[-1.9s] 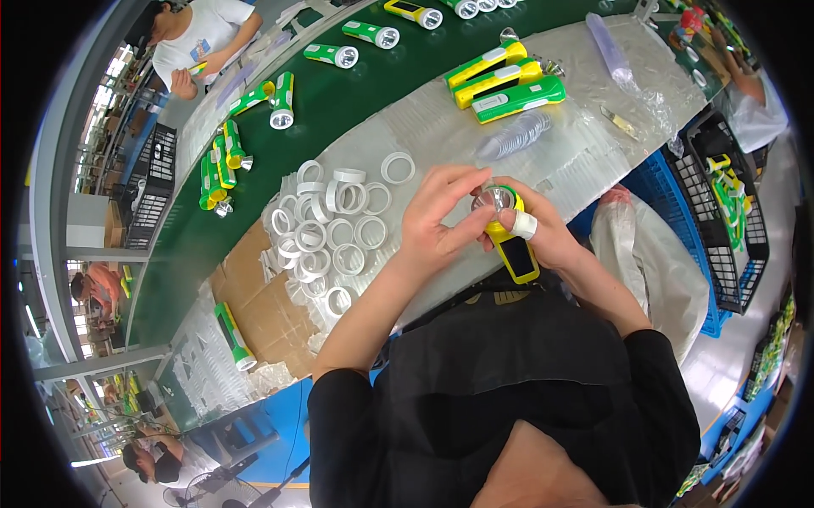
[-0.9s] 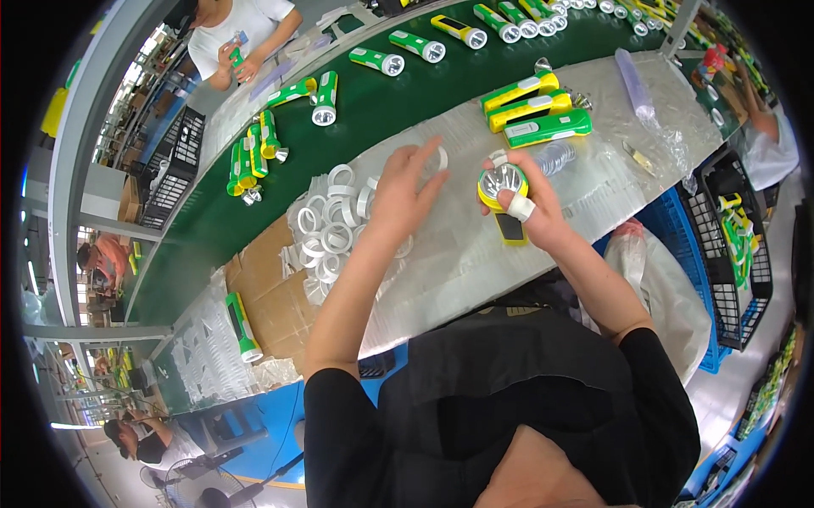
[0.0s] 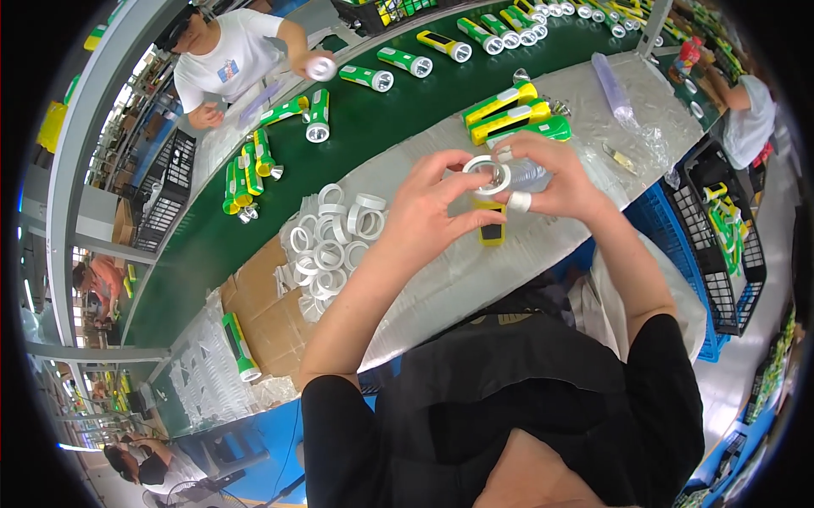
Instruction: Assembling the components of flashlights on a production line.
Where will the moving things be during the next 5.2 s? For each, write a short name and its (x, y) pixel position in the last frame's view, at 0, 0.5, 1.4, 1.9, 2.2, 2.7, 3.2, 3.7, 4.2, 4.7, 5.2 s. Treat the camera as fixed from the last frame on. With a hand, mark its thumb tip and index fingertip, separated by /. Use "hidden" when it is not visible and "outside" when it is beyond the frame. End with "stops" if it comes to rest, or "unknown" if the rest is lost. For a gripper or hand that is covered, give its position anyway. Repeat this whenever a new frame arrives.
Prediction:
yellow and green flashlight: (490, 210) (500, 211) (504, 210) (495, 199) (501, 272) (289, 104) (328, 99) stops
white plastic ring: (486, 175) (510, 174) (512, 167) (493, 162) (494, 236) (260, 122) (334, 112) stops
green and yellow flashlight: hidden hidden hidden hidden hidden (687, 77) (689, 92) (701, 98) (627, 94) (461, 212) (436, 278)
white plastic ring: hidden hidden hidden hidden hidden (676, 76) (678, 99) (706, 101) (615, 105) (460, 203) (412, 242)
left hand: (492, 219)/(490, 178) (513, 209)/(508, 178) (519, 200)/(512, 169) (502, 192)/(490, 166) (512, 256)/(494, 225) (267, 114)/(258, 115) (301, 135)/(290, 126) (324, 80)/(312, 67) (581, 181)/(573, 102) (468, 220)/(449, 170) (457, 265)/(454, 187)
right hand: (502, 197)/(499, 152) (552, 178)/(521, 167) (513, 205)/(514, 164) (492, 199)/(500, 153) (513, 324)/(486, 307) (585, 123)/(592, 110) (676, 110)/(688, 91) (698, 103)/(714, 98) (583, 183)/(593, 114) (452, 216)/(442, 174) (476, 289)/(453, 267)

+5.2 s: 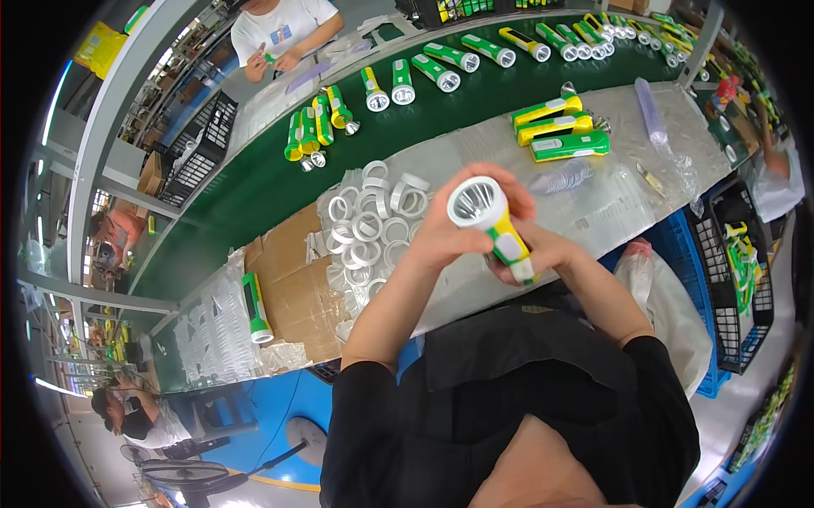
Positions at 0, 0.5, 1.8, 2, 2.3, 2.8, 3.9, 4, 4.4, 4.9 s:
green and yellow flashlight: (500, 232) (539, 250) (547, 200) (550, 197) (553, 202) (536, 180) (563, 213) (563, 210) (535, 204) (553, 207)
white plastic ring: (477, 203) (519, 231) (528, 203) (525, 197) (467, 198) stops
left hand: (502, 242)/(505, 173) (534, 268)/(550, 218) (545, 224)/(521, 157) (532, 219)/(510, 155) (472, 209)/(461, 173) (484, 214)/(492, 186) (489, 194)/(485, 174) (492, 192)/(488, 173) (479, 183)/(495, 186) (419, 37)/(425, 12)
right hand: (507, 277)/(487, 254) (504, 304)/(480, 253) (501, 233)/(506, 200) (498, 231)/(506, 194) (506, 232)/(515, 176) (490, 214)/(493, 161) (500, 213)/(505, 168) (501, 211)/(505, 168) (502, 211)/(502, 173) (522, 205)/(535, 167)

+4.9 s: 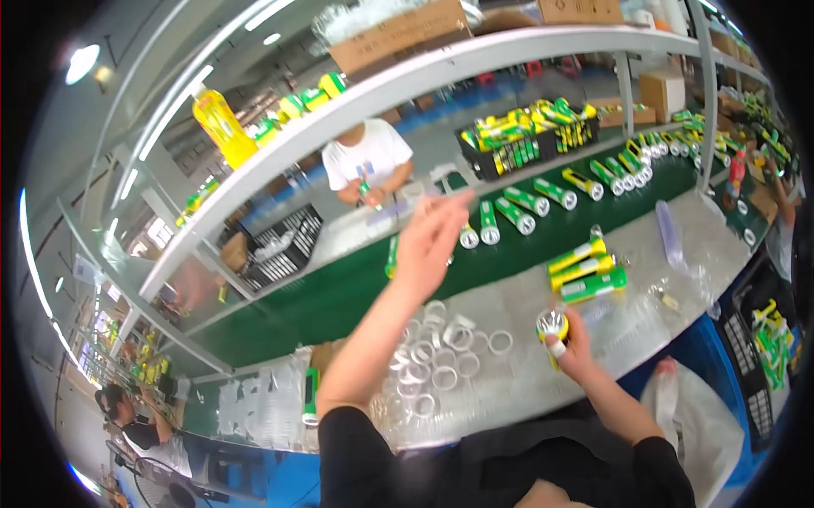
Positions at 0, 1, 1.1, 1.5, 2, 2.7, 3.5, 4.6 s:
green and yellow flashlight: (553, 335) (564, 335) (584, 330) (607, 334) (572, 337) (543, 351) (539, 328) (552, 333)
white plastic ring: (500, 342) (500, 342) (500, 342) (500, 342) hidden hidden (525, 308) (558, 313)
clear plastic lens: hidden hidden hidden (559, 321) (550, 310) (536, 334) (529, 309) (560, 313)
left hand: (464, 216)/(468, 195) (380, 1)/outside unknown
right hand: (545, 337)/(557, 305) (559, 345)/(572, 309) (589, 332)/(599, 302) (627, 320)/(627, 297) (574, 333)/(575, 302) (533, 348)/(530, 320) (530, 323)/(533, 297) (586, 318)/(569, 307)

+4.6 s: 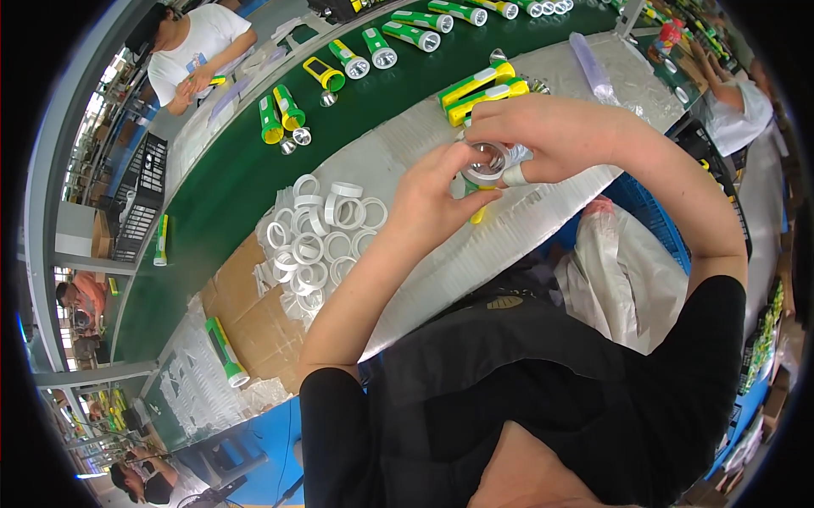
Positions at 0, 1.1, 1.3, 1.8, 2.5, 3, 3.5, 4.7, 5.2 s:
green and yellow flashlight: (481, 188) (484, 182) (486, 182) (497, 175) (492, 186) (487, 182) (482, 181) (487, 190) (477, 179)
white plastic ring: (487, 160) (500, 146) (500, 148) (516, 155) (508, 142) (502, 133) (492, 134) (498, 141) (476, 137)
left hand: (497, 195)/(487, 163) (504, 179)/(496, 150) (505, 179)/(499, 151) (517, 179)/(510, 153) (515, 174)/(508, 144) (514, 174)/(501, 141) (504, 169)/(492, 138) (512, 171)/(494, 143) (495, 168)/(473, 138)
right hand: (526, 164)/(500, 150) (501, 170)/(504, 134) (505, 174)/(511, 131) (502, 169)/(510, 136) (506, 152)/(517, 120) (493, 146)/(524, 124) (484, 151)/(504, 121) (500, 148)/(514, 120) (470, 164)/(483, 137)

